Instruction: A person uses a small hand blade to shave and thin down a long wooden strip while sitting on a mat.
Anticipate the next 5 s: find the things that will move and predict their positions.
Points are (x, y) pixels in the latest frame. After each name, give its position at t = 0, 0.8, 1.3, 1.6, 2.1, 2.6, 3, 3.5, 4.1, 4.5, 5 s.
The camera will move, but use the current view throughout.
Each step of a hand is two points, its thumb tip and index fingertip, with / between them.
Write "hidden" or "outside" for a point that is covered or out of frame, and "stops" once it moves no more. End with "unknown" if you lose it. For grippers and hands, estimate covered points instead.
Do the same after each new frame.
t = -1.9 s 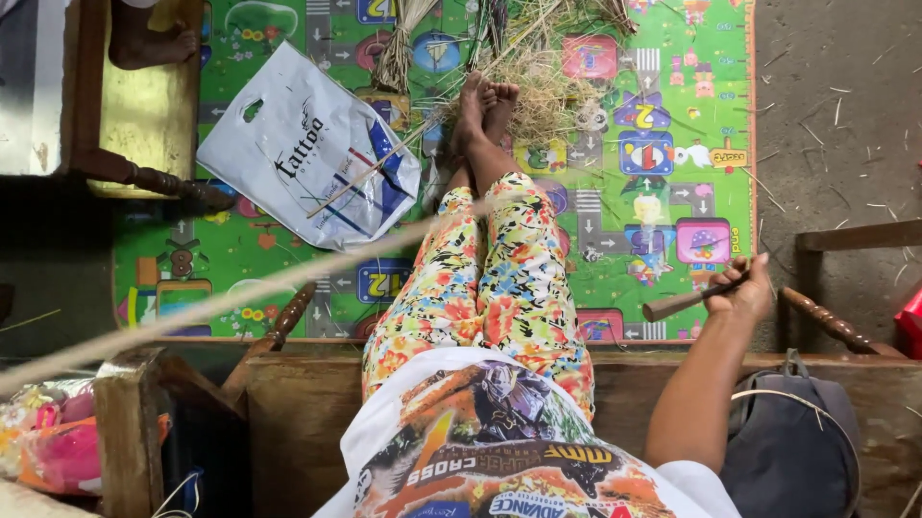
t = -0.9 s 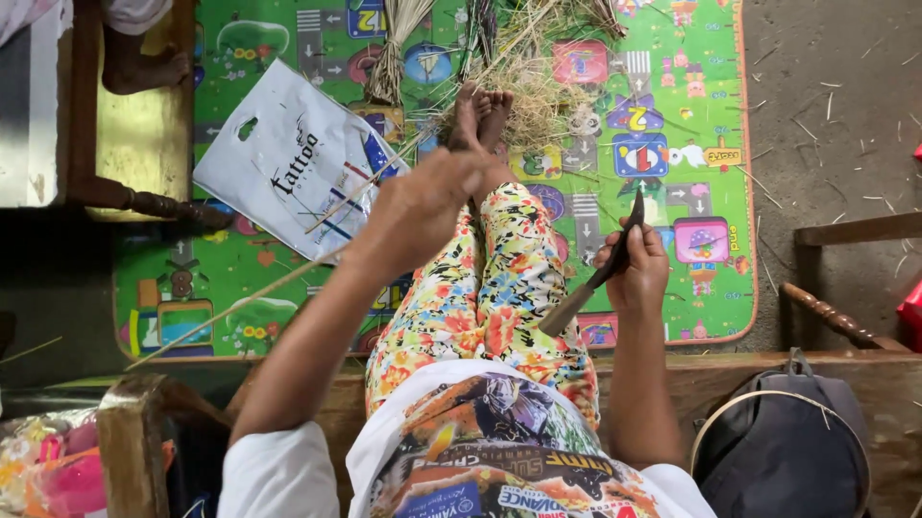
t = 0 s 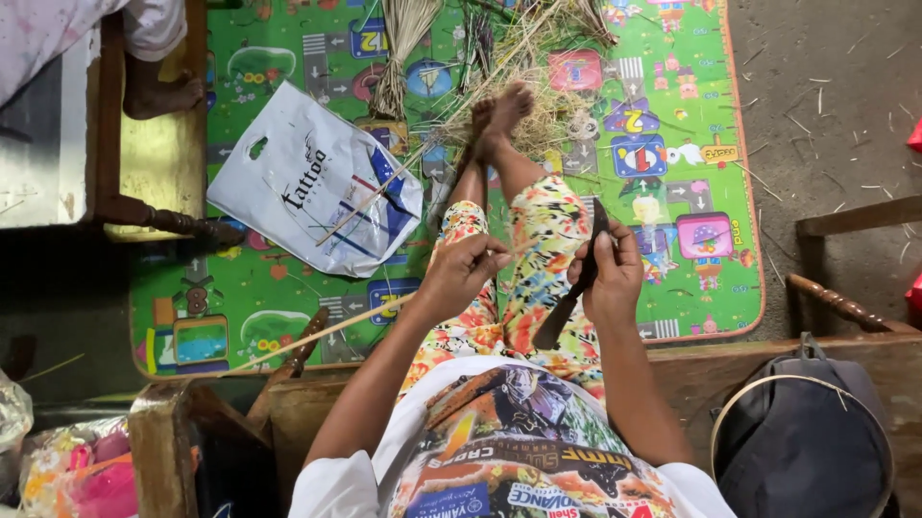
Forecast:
long thin wooden strip: (389, 305) (419, 281) (429, 273) (432, 269) (436, 267) (438, 263) (435, 266) stops
small dark knife: (579, 283) (584, 279) (585, 278) (583, 277) (582, 267) (592, 261) (585, 265) (591, 258) stops
left hand: (506, 259)/(508, 252) (539, 228)/(545, 222) (554, 207)/(558, 208) (563, 220)/(558, 216) (575, 222)/(555, 217) (583, 215)/(555, 213) (575, 220)/(556, 215) (587, 214)/(554, 216) (583, 217)/(560, 209) (584, 214)/(552, 217) (585, 210)/(555, 206)
right hand: (602, 237)/(602, 227) (600, 239)/(606, 216) (592, 230)/(608, 192) (584, 232)/(606, 188) (592, 227)/(605, 194) (605, 220)/(603, 191) (590, 223)/(605, 185) (613, 218)/(605, 197) (606, 218)/(613, 188) (609, 217)/(603, 194) (607, 212)/(606, 181)

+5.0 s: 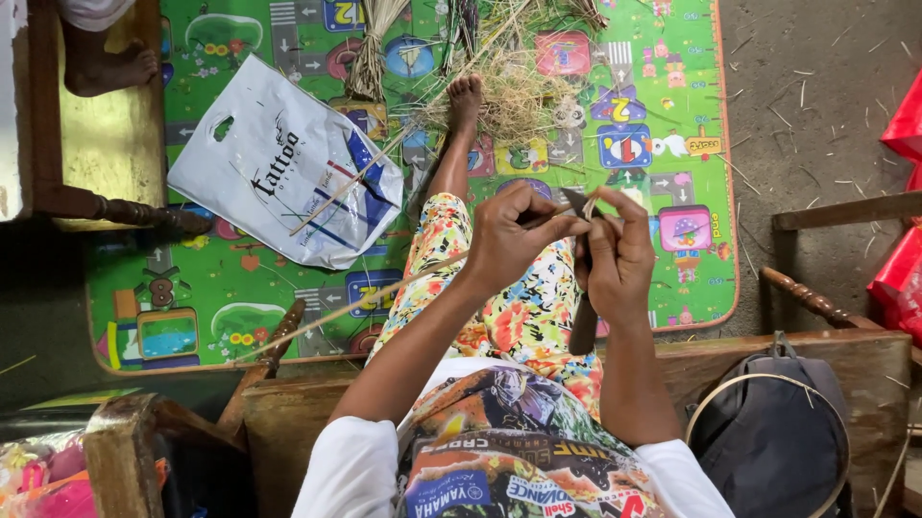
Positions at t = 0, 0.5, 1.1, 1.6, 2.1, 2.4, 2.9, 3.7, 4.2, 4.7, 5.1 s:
left hand: (579, 224)/(548, 218) (571, 225)/(543, 223) (573, 225)/(557, 210) (579, 225)/(551, 219) (585, 222)/(542, 228) (589, 225)/(567, 217) (588, 226)/(565, 218) (594, 228)/(573, 216) (599, 232)/(575, 216) (603, 234)/(592, 223) (601, 231)/(585, 218)
right hand: (601, 225)/(602, 193) (596, 224)/(600, 193) (583, 227)/(604, 181) (603, 226)/(611, 193) (612, 227)/(603, 203) (603, 225)/(615, 187) (615, 228)/(618, 198) (613, 229)/(617, 199) (623, 233)/(617, 206) (613, 237)/(622, 204) (624, 235)/(617, 212)

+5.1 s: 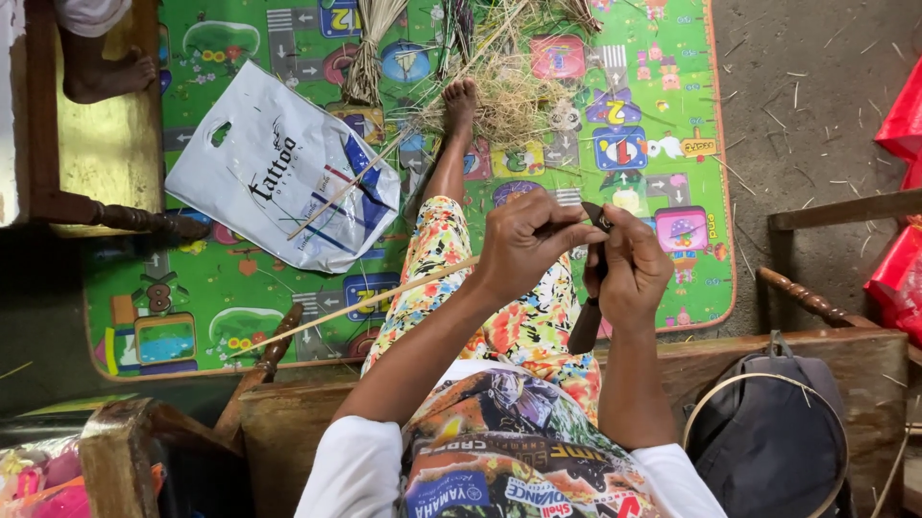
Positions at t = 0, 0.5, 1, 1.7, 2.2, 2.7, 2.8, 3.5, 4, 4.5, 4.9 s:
long thin wooden strip: (418, 282) (422, 279) (420, 280) (423, 279) (422, 275) (424, 277) (421, 277) (410, 272) (456, 271) (480, 257) (480, 250)
small dark knife: (596, 278) (593, 279) (599, 278) (600, 281) (602, 279) (601, 278) (602, 278) (635, 272) (604, 284) (618, 280) (597, 286)
left hand: (595, 231)/(579, 219) (593, 230)/(581, 213) (598, 231)/(574, 219) (598, 229)/(576, 222) (599, 231)/(571, 229) (600, 232)/(578, 226) (602, 231)/(576, 224) (512, 233)/(508, 230) (542, 244)/(534, 246) (497, 263)/(487, 268) (517, 241)/(507, 253)
right hand: (618, 235)/(611, 212) (605, 236)/(610, 201) (618, 234)/(609, 209) (613, 234)/(613, 201) (619, 234)/(610, 212) (618, 233)/(612, 207) (620, 232)/(611, 208) (674, 215)/(666, 216) (638, 213)/(634, 203) (633, 209)/(634, 201) (593, 215)/(594, 203)

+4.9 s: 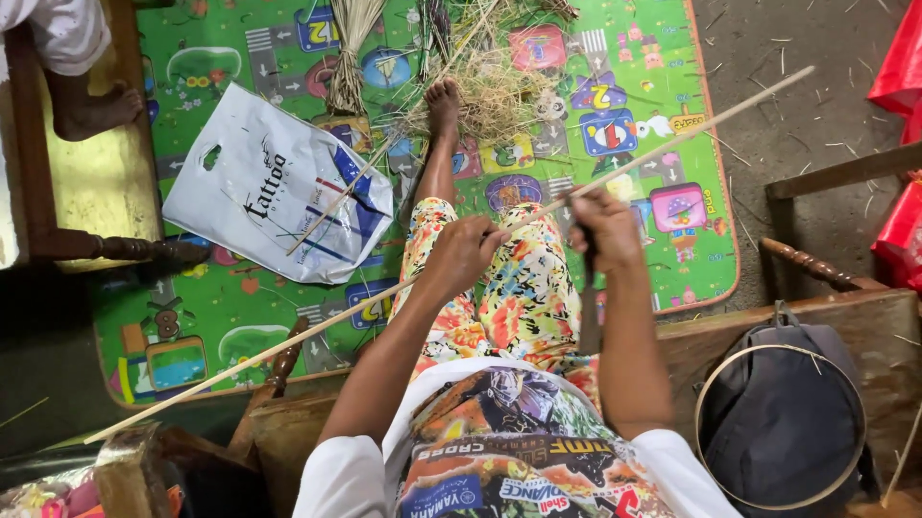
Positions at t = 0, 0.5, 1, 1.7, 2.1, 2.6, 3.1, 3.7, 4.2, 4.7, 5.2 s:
long thin wooden strip: (468, 248) (399, 278) (345, 282) (499, 219) (522, 204) (503, 221) (467, 234) (381, 265) (377, 212) (509, 199) (502, 211)
small dark knife: (589, 273) (702, 239) (760, 239) (629, 239) (546, 284) (598, 265) (647, 249) (724, 240) (685, 244) (547, 275) (575, 265)
left hand: (503, 235)/(495, 248) (452, 261)/(448, 268) (393, 269)/(391, 276) (451, 231)/(449, 252) (496, 219)/(492, 229) (459, 242)/(454, 252) (368, 274)/(366, 283) (269, 301)/(273, 312) (334, 240)/(341, 243) (488, 219)/(492, 218) (452, 244)/(460, 242)
right hand: (578, 203)/(578, 191) (710, 165)/(721, 166) (789, 158)/(798, 151) (641, 162)/(647, 154) (519, 219)/(520, 199) (585, 198)/(589, 180) (641, 175)/(645, 157) (740, 155)/(741, 144) (689, 160)/(691, 155) (514, 210)/(512, 188) (548, 202)/(547, 181)

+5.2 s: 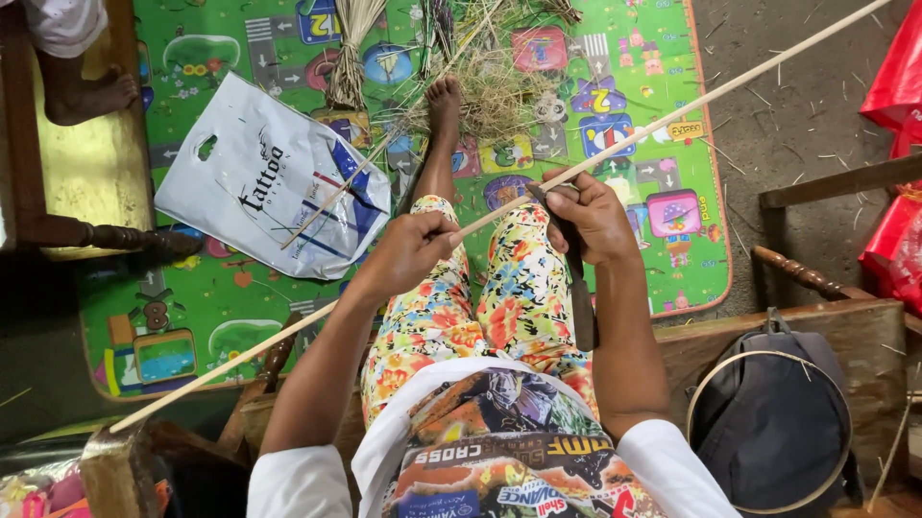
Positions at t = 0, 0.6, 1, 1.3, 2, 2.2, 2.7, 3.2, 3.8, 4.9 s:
long thin wooden strip: (504, 209) (468, 235) (398, 261) (301, 260) (87, 44) outside (474, 180) (532, 182) (534, 193) (381, 259)
small dark knife: (575, 265) (649, 241) (705, 235) (762, 237) (627, 244) (595, 241) (515, 233) (583, 218) (568, 262) (692, 235)
left hand: (454, 240)/(462, 238) (384, 279)/(392, 282) (293, 304)/(305, 306) (207, 307)/(224, 304) (41, 13)/(55, 29) outside (496, 168)/(492, 172) (448, 224)/(457, 220) (469, 224)/(482, 222) (267, 299)/(285, 301)
right hand: (550, 201)/(550, 181) (654, 159)/(653, 139) (719, 151)/(717, 140) (794, 157)/(804, 150) (636, 176)/(637, 167) (607, 174)/(609, 164) (512, 157)/(510, 152) (596, 143)/(593, 138) (543, 199)/(546, 181) (695, 160)/(696, 149)

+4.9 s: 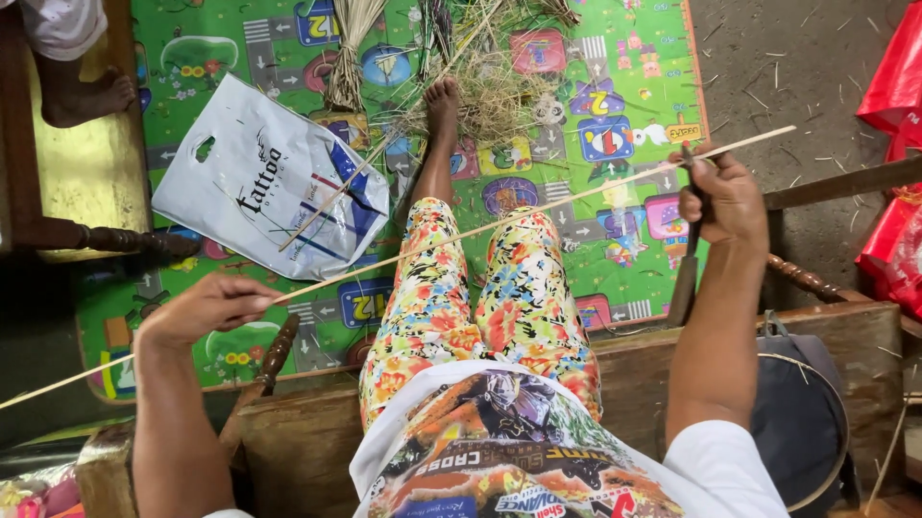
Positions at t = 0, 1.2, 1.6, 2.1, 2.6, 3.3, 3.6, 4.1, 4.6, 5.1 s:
long thin wooden strip: (382, 263) (493, 208) (455, 238) (379, 277) (333, 266) (354, 295) (360, 287) (368, 282) (302, 308) (385, 245)
small dark knife: (693, 239) (555, 252) (607, 227) (672, 213) (746, 219) (522, 262) (563, 239) (637, 222) (718, 215) (584, 228)
left hand: (268, 303)/(285, 304) (474, 228)/(477, 226) (406, 266)/(415, 270) (302, 315)/(313, 319) (223, 326)/(236, 332) (441, 223)/(443, 216) (421, 247)/(425, 249) (338, 292)/(342, 297) (239, 338)/(239, 338) (391, 248)/(389, 256)
right hand: (696, 164)/(697, 154) (531, 187)/(528, 175) (596, 158)/(594, 150) (678, 133)/(680, 133) (765, 131)/(766, 137) (488, 188)/(487, 181) (543, 166)/(544, 164) (637, 142)/(640, 143) (732, 129)/(725, 134) (583, 153)/(579, 146)

